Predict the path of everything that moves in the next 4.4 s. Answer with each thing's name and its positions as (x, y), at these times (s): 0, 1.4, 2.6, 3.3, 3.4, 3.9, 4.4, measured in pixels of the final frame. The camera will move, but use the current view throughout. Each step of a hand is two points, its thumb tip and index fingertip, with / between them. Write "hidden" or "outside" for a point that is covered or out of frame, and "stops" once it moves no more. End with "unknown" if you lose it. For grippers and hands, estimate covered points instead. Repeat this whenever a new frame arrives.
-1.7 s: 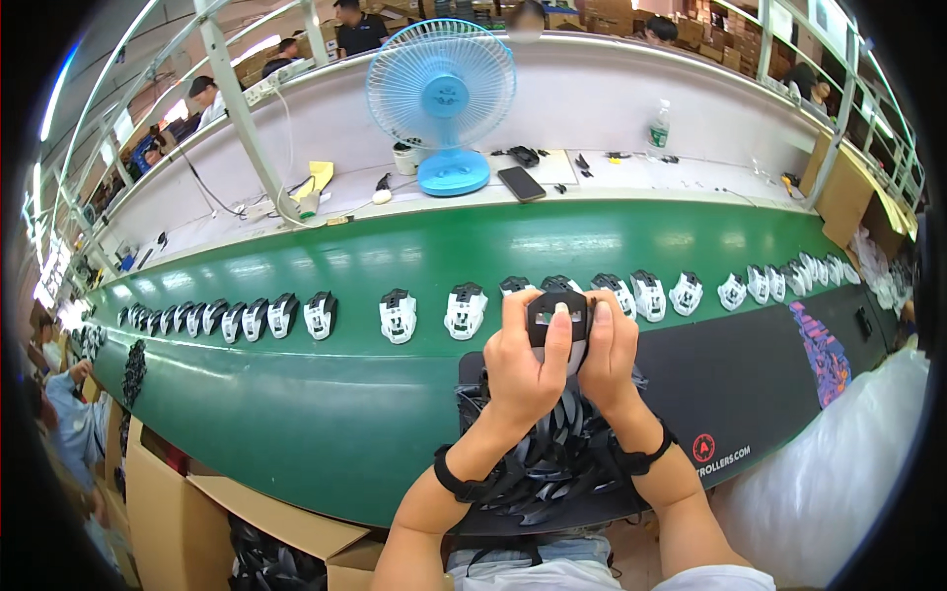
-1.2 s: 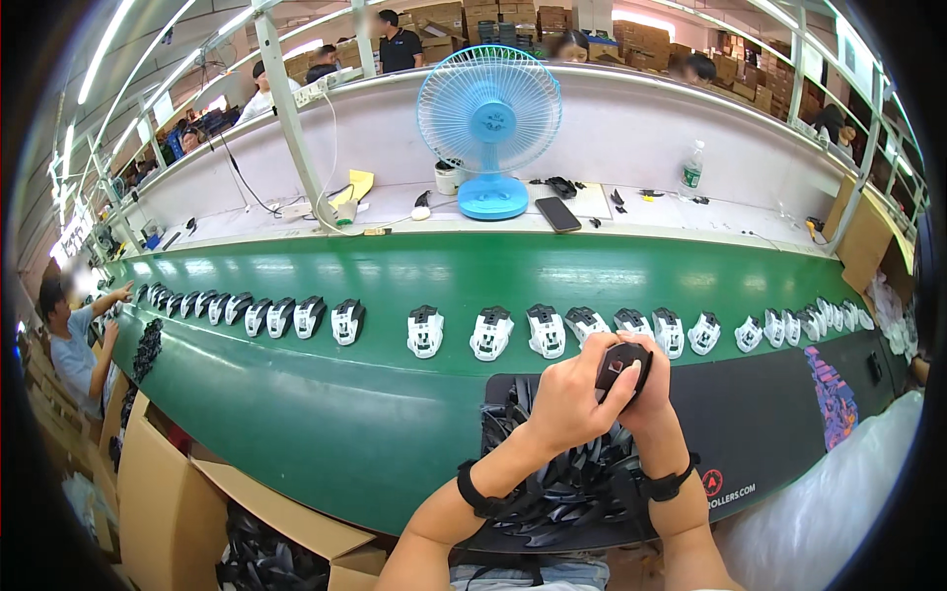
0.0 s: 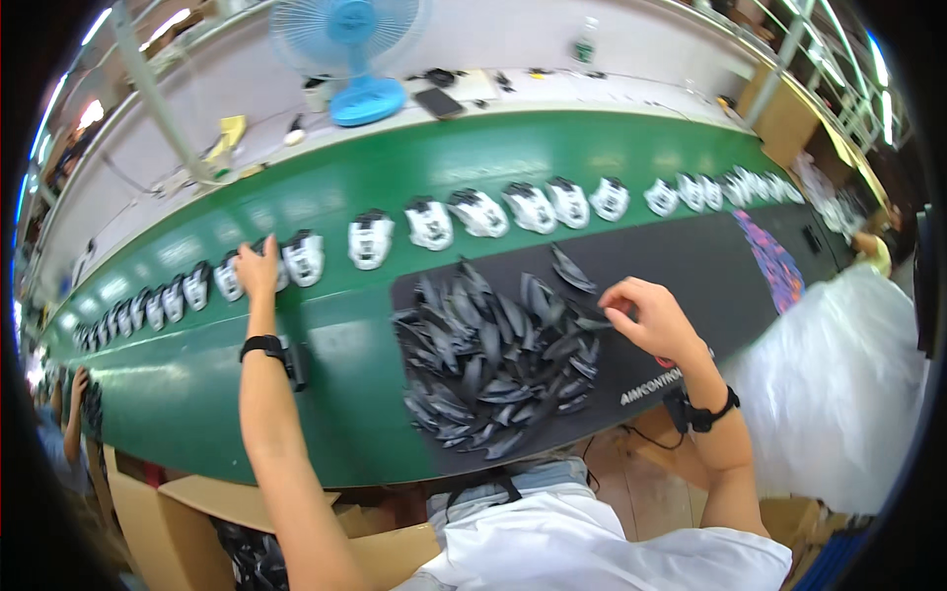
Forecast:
white and black mouse shell: (266, 264) (245, 273) stops
white and black mouse shell: (303, 257) (448, 197) (578, 206) (307, 238) (295, 245) (273, 241) (249, 262)
curved black plastic side panel: (589, 312) (515, 232) (533, 239) hidden hidden hidden hidden
curved black plastic side panel: hidden hidden hidden (598, 311) (594, 319) (620, 336) (645, 311)
left hand: (264, 238)/(238, 240) (471, 194)/(462, 172) (499, 217)/(488, 214) (306, 218)/(285, 232) (322, 215)/(298, 230) (293, 209)/(271, 232) (324, 215)/(297, 209)
right hand: (615, 310)/(613, 302) (525, 206)/(504, 183) (533, 186)/(515, 219) (608, 306)/(603, 288) (618, 335)/(614, 309) (623, 350)/(614, 324) (652, 313)/(649, 301)

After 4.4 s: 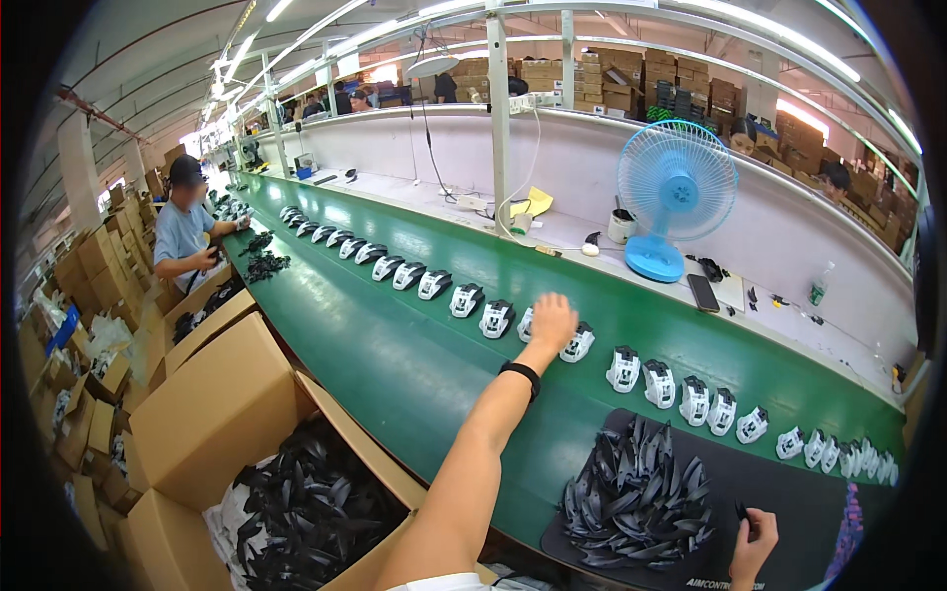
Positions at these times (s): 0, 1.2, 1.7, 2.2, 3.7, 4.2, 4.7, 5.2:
white and black mouse shell: (577, 341) (739, 395) (748, 422) (752, 418) hidden (546, 325) stops
white and black mouse shell: (623, 368) (623, 368) (623, 368) (623, 368) (623, 368) (579, 328) (695, 404) (710, 414)
curved black plastic side panel: (744, 520) (757, 399) (761, 418) (762, 416) hidden hidden (562, 333) (562, 333)
curved black plastic side panel: hidden hidden hidden hidden (688, 473) (689, 461) (733, 406) (731, 425)
left hand: (577, 322)/(560, 303) (745, 396)/(728, 382) (752, 428)/(734, 398) (743, 416)/(733, 402) (578, 310)/(552, 297) (594, 321)/(564, 312) (704, 375)/(701, 372) (716, 396)/(714, 379)
right hand: (747, 525)/(751, 514) (768, 393)/(754, 382) (761, 394)/(753, 413) (764, 399)/(754, 418) (701, 475)/(712, 467) (682, 462)/(696, 448) (741, 380)/(730, 375) (737, 394)/(718, 391)

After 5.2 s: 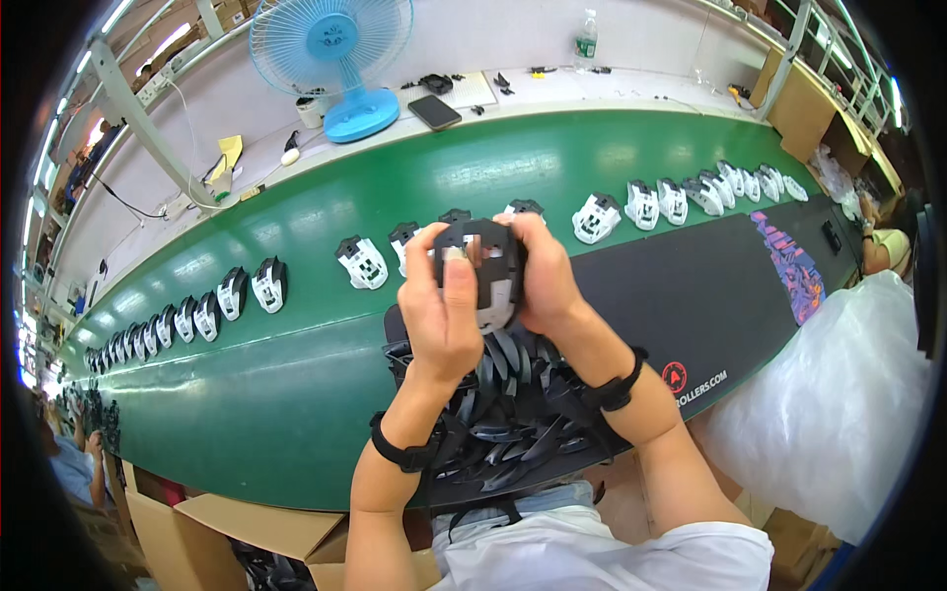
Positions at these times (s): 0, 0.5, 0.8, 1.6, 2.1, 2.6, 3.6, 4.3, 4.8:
white and black mouse shell: (476, 273) (491, 280) (503, 280) (508, 283) (275, 289) (265, 299) stops
white and black mouse shell: (361, 262) (361, 262) (361, 262) (361, 262) (361, 262) (331, 282) (437, 313) (478, 269) (470, 258)
curved black plastic side panel: (518, 270) (518, 277) (529, 276) (533, 271) (296, 277) (293, 281) (285, 292) stops
curved black plastic side panel: hidden hidden hidden hidden hidden (549, 306) (499, 259) (519, 266) (498, 258)
left hand: (455, 256)/(445, 228) (451, 259)/(452, 235) (465, 258)/(465, 231) (452, 243)/(478, 230) (275, 248)/(265, 262) (348, 245)/(312, 254) (458, 235)/(455, 232) (486, 248)/(461, 234) (464, 231)/(445, 226)
right hand: (506, 218)/(476, 230) (521, 232)/(498, 235) (507, 239)/(497, 224) (537, 214)/(509, 224) (579, 301)/(584, 290) (544, 307)/(546, 290) (506, 209)/(482, 221) (527, 209)/(498, 245) (508, 198)/(491, 235)

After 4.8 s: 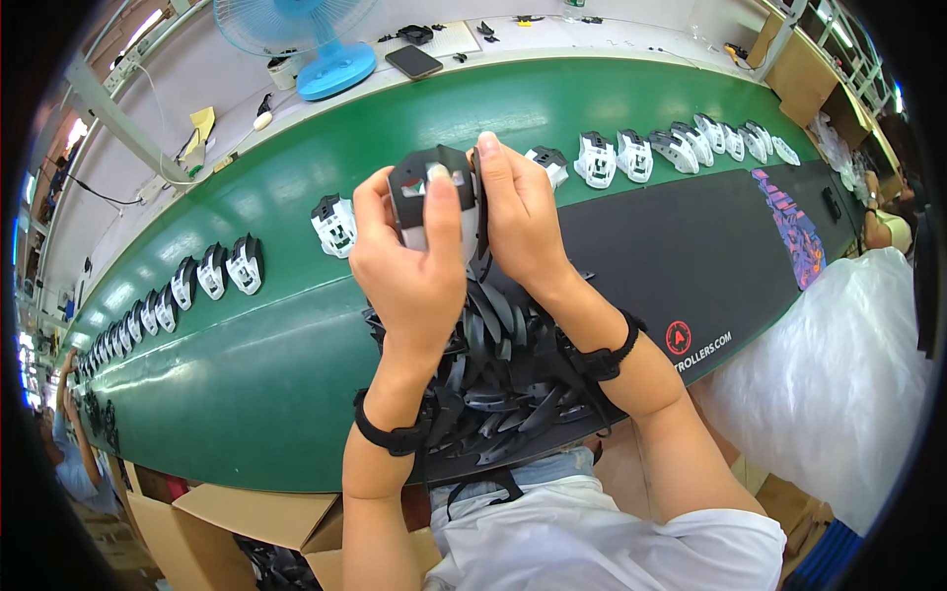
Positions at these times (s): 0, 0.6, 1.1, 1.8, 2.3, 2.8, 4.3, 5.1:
white and black mouse shell: (436, 202) (480, 220) (391, 216) (244, 274) stops
white and black mouse shell: (334, 225) (334, 225) (334, 225) (331, 228) (377, 208) (440, 216) (289, 224) (210, 266)
white and black mouse shell: (375, 216) (375, 216) (375, 216) (375, 216) (375, 216) (375, 216) (375, 216) (425, 207)
curved black plastic side panel: (479, 207) (520, 214) (423, 203) (314, 238) (260, 259) (260, 259) hidden hidden
curved black plastic side panel: hidden hidden hidden (548, 276) (548, 201) (496, 209) (302, 217) (293, 228)
curved black plastic side panel: hidden hidden hidden hidden hidden hidden (593, 349) (635, 273)
left hand: (436, 176)/(416, 173) (492, 200)/(456, 190) (350, 171)/(368, 166) (316, 206)/(289, 215) (369, 177)/(360, 171) (451, 182)/(425, 173) (282, 190)/(254, 195) (412, 163)/(412, 148)
right hand: (489, 138)/(471, 182) (509, 152)/(486, 178) (505, 163)/(486, 167) (561, 272)/(540, 256) (527, 151)/(504, 149) (496, 149)/(456, 166) (600, 357)/(597, 319) (589, 246)/(584, 212)

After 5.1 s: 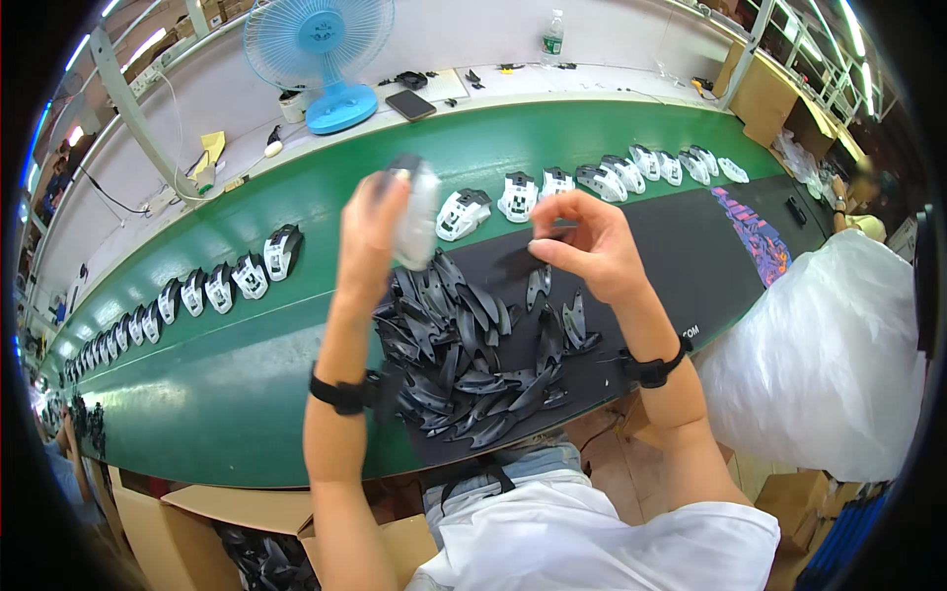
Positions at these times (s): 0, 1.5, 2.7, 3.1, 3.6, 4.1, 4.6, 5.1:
white and black mouse shell: (411, 211) (437, 218) (252, 264) (242, 275) stops
white and black mouse shell: (399, 216) (399, 216) (399, 216) (289, 245) (364, 217) (393, 207) (391, 213) (297, 245)
curved black plastic side panel: (556, 232) (491, 203) (268, 264) (264, 269) (264, 269) (264, 269) (264, 269) hidden
curved black plastic side panel: hidden hidden (510, 287) (511, 250) (433, 209) (434, 216) (418, 220) (312, 248)
left hand: (402, 182)/(401, 174) (488, 222)/(429, 194) (263, 242)/(234, 246) (333, 240)/(297, 233) (383, 202)/(400, 206) (407, 213)/(400, 221) (365, 200)/(390, 201) (288, 217)/(286, 240)
right hand: (541, 242)/(535, 216) (509, 185)/(505, 168) (540, 280)/(551, 270) (502, 242)/(530, 248) (452, 149)/(430, 176) (438, 180)/(417, 202) (433, 179)/(415, 192) (538, 313)/(543, 296)

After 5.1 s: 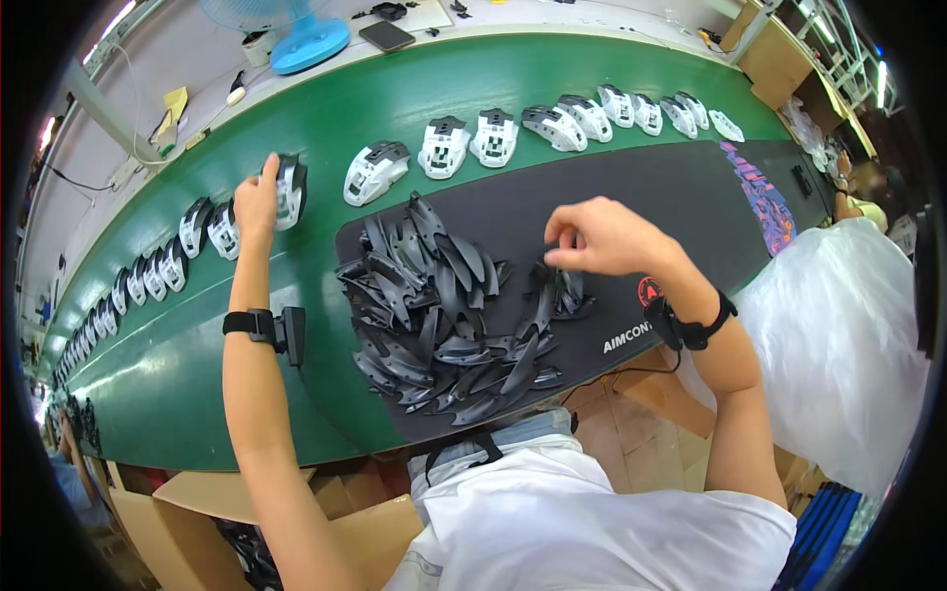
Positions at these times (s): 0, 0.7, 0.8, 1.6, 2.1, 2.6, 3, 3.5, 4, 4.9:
white and black mouse shell: (284, 189) (262, 215) stops
white and black mouse shell: (376, 171) (373, 165) (366, 160) (373, 124) (406, 142) (419, 154) (328, 175) (304, 205) stops
white and black mouse shell: (442, 148) (442, 148) (442, 148) (442, 148) (442, 148) (442, 148) (442, 148) (442, 148) (391, 159) (326, 198)
curved black plastic side panel: (300, 191) (277, 212) stops
curved black plastic side panel: (567, 284) (531, 219) (535, 215) (447, 161) (465, 177) (468, 173) (346, 171) (331, 181) (316, 191) (316, 191)
curved black plastic side panel: hidden hidden hidden hidden hidden hidden (583, 274) (583, 275) (591, 219) (459, 173)
left hand: (273, 158)/(271, 184) (399, 173)/(362, 146) (390, 167)/(352, 142) (413, 137)/(382, 129) (441, 158)/(399, 129) (410, 147)/(408, 136) (319, 152)/(309, 152) (344, 147)/(316, 137) (418, 145)/(378, 133) (437, 153)/(414, 145)
right hand: (551, 259)/(556, 241) (521, 229)/(541, 227) (523, 213)/(530, 205) (453, 120)/(441, 111) (467, 127)/(435, 139) (473, 121)/(453, 134) (531, 179)/(514, 170) (602, 296)/(578, 281) (588, 220)/(584, 202) (466, 134)/(449, 121)

